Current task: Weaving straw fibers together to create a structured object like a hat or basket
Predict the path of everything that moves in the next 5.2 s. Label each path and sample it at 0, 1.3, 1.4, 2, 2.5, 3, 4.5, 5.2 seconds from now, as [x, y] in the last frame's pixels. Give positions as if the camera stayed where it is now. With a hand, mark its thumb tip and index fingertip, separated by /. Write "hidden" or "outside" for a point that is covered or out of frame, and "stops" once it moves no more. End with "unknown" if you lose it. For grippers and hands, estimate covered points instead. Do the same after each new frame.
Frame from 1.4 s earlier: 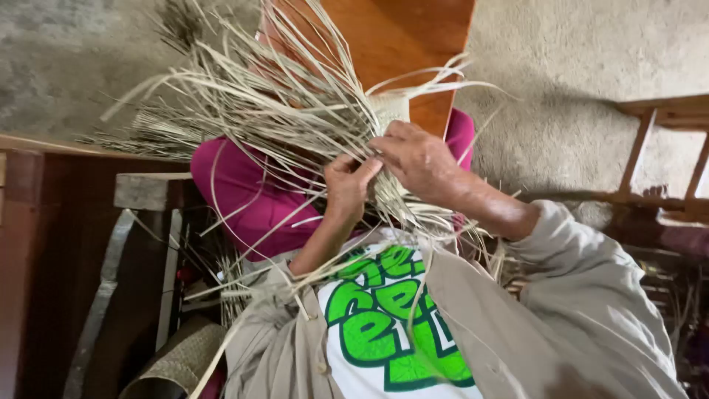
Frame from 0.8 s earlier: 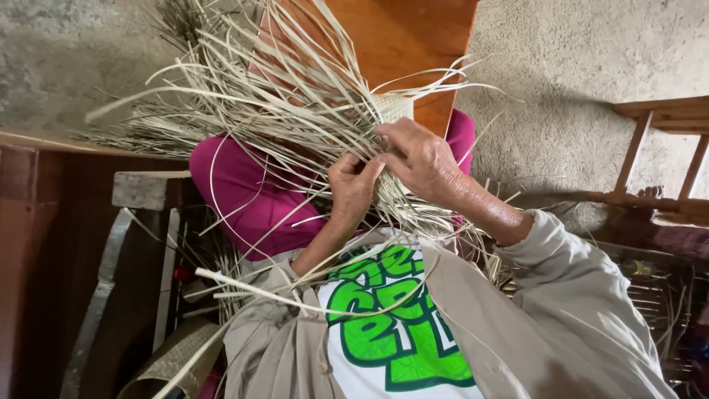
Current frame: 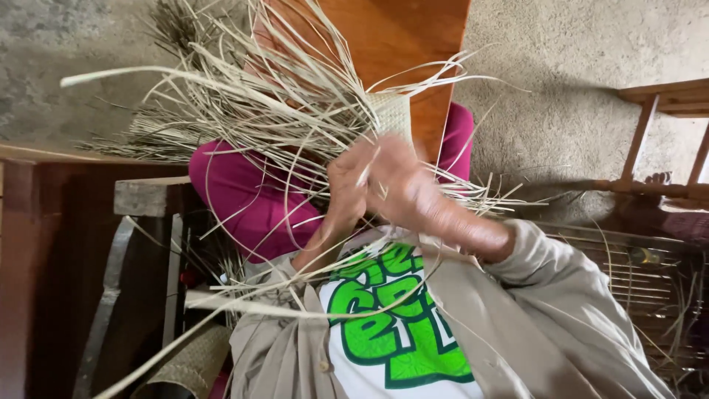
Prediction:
partly woven straw basket with loose strands: [379, 126] [379, 134] [381, 129] [372, 124] [385, 131] [391, 137] stops
left hand: [387, 133]/[375, 156] [372, 176]/[370, 177] [376, 176]/[376, 179] [375, 171]/[372, 175] [380, 167]/[379, 162] [389, 168]/[389, 166] [394, 173]/[395, 180] [390, 174]/[390, 186]
right hand: [351, 219]/[342, 189] [392, 166]/[392, 155] [372, 168]/[371, 165] [357, 156]/[361, 152] [389, 190]/[398, 196] [407, 175]/[423, 180] [398, 188]/[405, 182] [411, 179]/[417, 176]

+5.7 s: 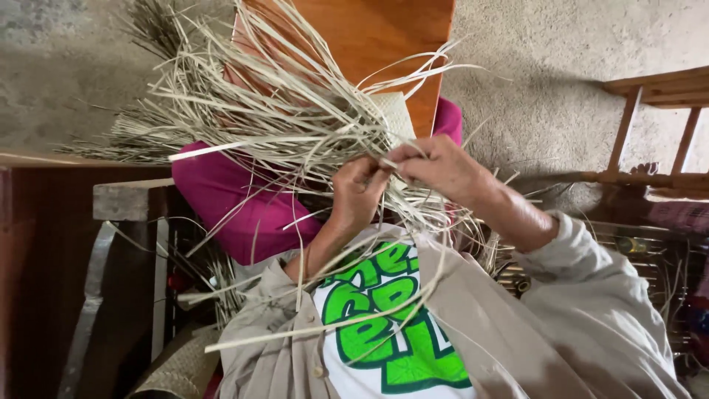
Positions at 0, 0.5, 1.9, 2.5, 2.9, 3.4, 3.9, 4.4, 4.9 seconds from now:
left hand: [391, 168]/[392, 171] [384, 168]/[379, 177] [397, 161]/[393, 162] [385, 160]/[378, 177] [378, 159]/[378, 168] [372, 143]/[371, 154] [371, 144]/[371, 155] [385, 149]/[376, 132] [272, 70]/[268, 75]
right hand: [401, 174]/[393, 175] [384, 166]/[386, 154] [384, 148]/[379, 112] [384, 161]/[392, 151] [400, 193]/[408, 184] [369, 231]/[351, 156] [483, 107]/[502, 87] [405, 196]/[422, 152] [412, 193]/[418, 195]

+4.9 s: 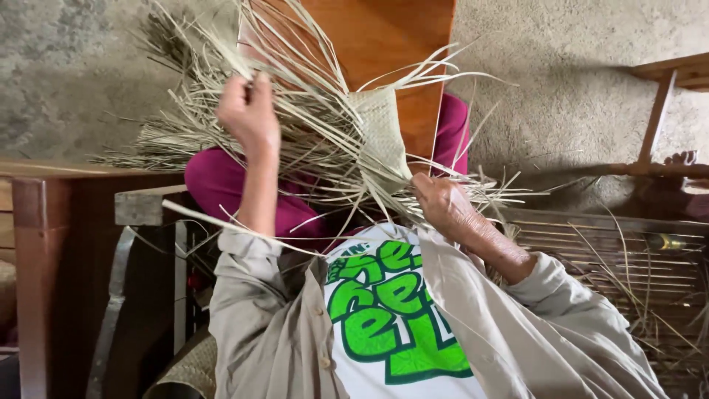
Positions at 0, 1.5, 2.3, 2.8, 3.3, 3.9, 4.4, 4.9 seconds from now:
partly woven straw basket with loose strands: [377, 135] [368, 119] [364, 111] [380, 121] [377, 132] [377, 137] [371, 135] [367, 126]
left hand: [269, 77]/[266, 82] [360, 139]/[355, 148] [359, 133]/[357, 152] [325, 195]/[321, 178] [351, 191]/[355, 203] [367, 175]/[364, 174] [369, 175]/[365, 173] [373, 174]/[366, 171]
right hand: [414, 192]/[420, 194] [387, 206]/[393, 204] [353, 147]/[358, 142] [314, 204]/[304, 188] [396, 139]/[413, 110] [397, 149]/[412, 117] [377, 161]/[373, 150] [358, 170]/[363, 165]

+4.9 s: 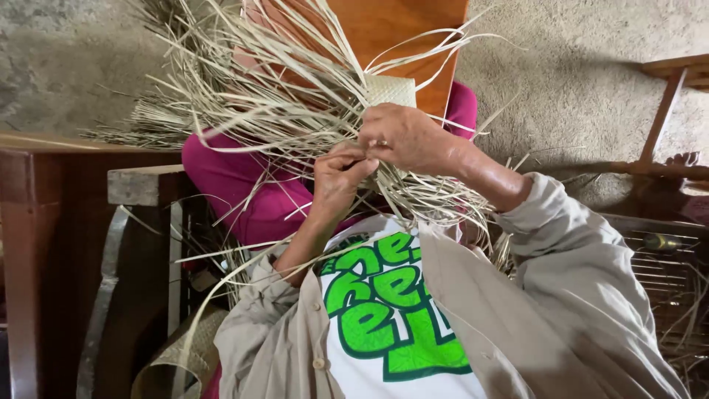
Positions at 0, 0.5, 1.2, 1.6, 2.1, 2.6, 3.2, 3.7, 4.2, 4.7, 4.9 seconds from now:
partly woven straw basket with loose strands: [377, 111] [378, 108] [387, 121] [391, 123] [387, 114] [388, 118] [394, 125] [395, 124] [394, 118] [402, 127] [403, 130]
left hand: [380, 161]/[372, 158] [373, 159]/[369, 158] [380, 159]/[385, 158] [387, 156]/[387, 153] [386, 154]/[385, 153] [381, 153]/[388, 156] [396, 157]/[397, 162] [397, 161]/[397, 156] [397, 160]/[394, 163] [397, 158]/[401, 161] [402, 161]/[401, 167]
right hand: [365, 157]/[370, 152] [360, 148]/[364, 150] [400, 179]/[409, 179] [402, 183]/[406, 180] [391, 137]/[372, 128] [394, 171]/[393, 166] [411, 179]/[423, 188] [414, 167]/[412, 172] [395, 152]/[386, 137] [409, 187]/[409, 177] [420, 171]/[428, 166]

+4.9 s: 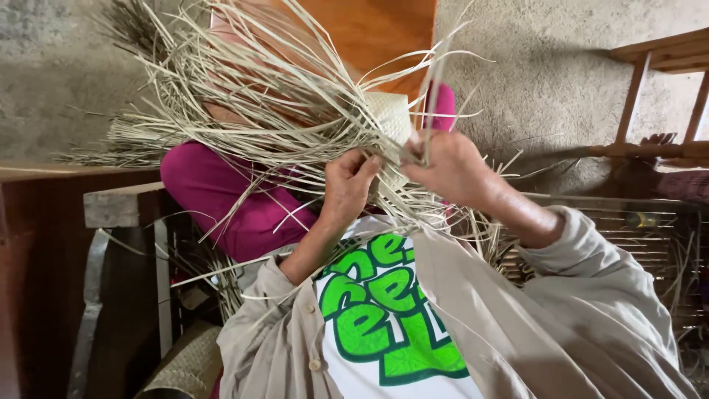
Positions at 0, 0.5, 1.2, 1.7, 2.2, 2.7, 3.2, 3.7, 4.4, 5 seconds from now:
partly woven straw basket with loose strands: [381, 131] [381, 132] [373, 127] [377, 132] [373, 125] [375, 130] [369, 137] [368, 132] [352, 117] [354, 123]
left hand: [383, 162]/[383, 168] [382, 163]/[385, 167] [373, 152]/[374, 167] [372, 156]/[377, 158] [373, 148]/[370, 156] [375, 146]/[359, 136] [245, 64]/[242, 73] [364, 161]/[358, 174] [357, 140]/[347, 141] [352, 140]/[344, 157]
right hand: [402, 170]/[409, 165] [400, 162]/[404, 181] [379, 151]/[381, 145] [401, 194]/[400, 186] [393, 176]/[366, 175] [380, 188]/[408, 200] [378, 194]/[401, 206] [374, 185]/[387, 206] [352, 146]/[341, 133] [328, 181]/[320, 172]

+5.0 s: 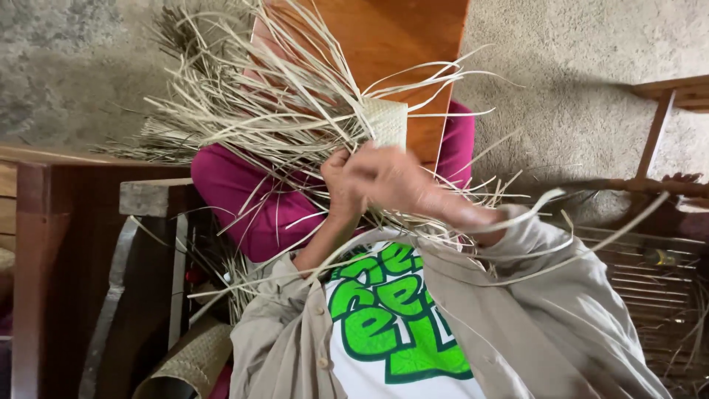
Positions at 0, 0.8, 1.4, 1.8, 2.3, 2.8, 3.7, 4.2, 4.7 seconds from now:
left hand: [373, 149]/[364, 165] [343, 156]/[349, 170] [368, 171]/[364, 171] [366, 181]/[367, 177] [371, 178]/[375, 173] [374, 182]/[381, 180] [378, 181]/[382, 178] [379, 171]/[383, 169] [395, 182]/[393, 172]
right hand: [348, 185]/[342, 175] [372, 175]/[391, 141] [385, 180]/[401, 157] [387, 176]/[398, 154] [358, 171]/[365, 163] [359, 175]/[367, 166] [372, 173]/[373, 170] [396, 177]/[396, 182] [389, 162]/[377, 166]

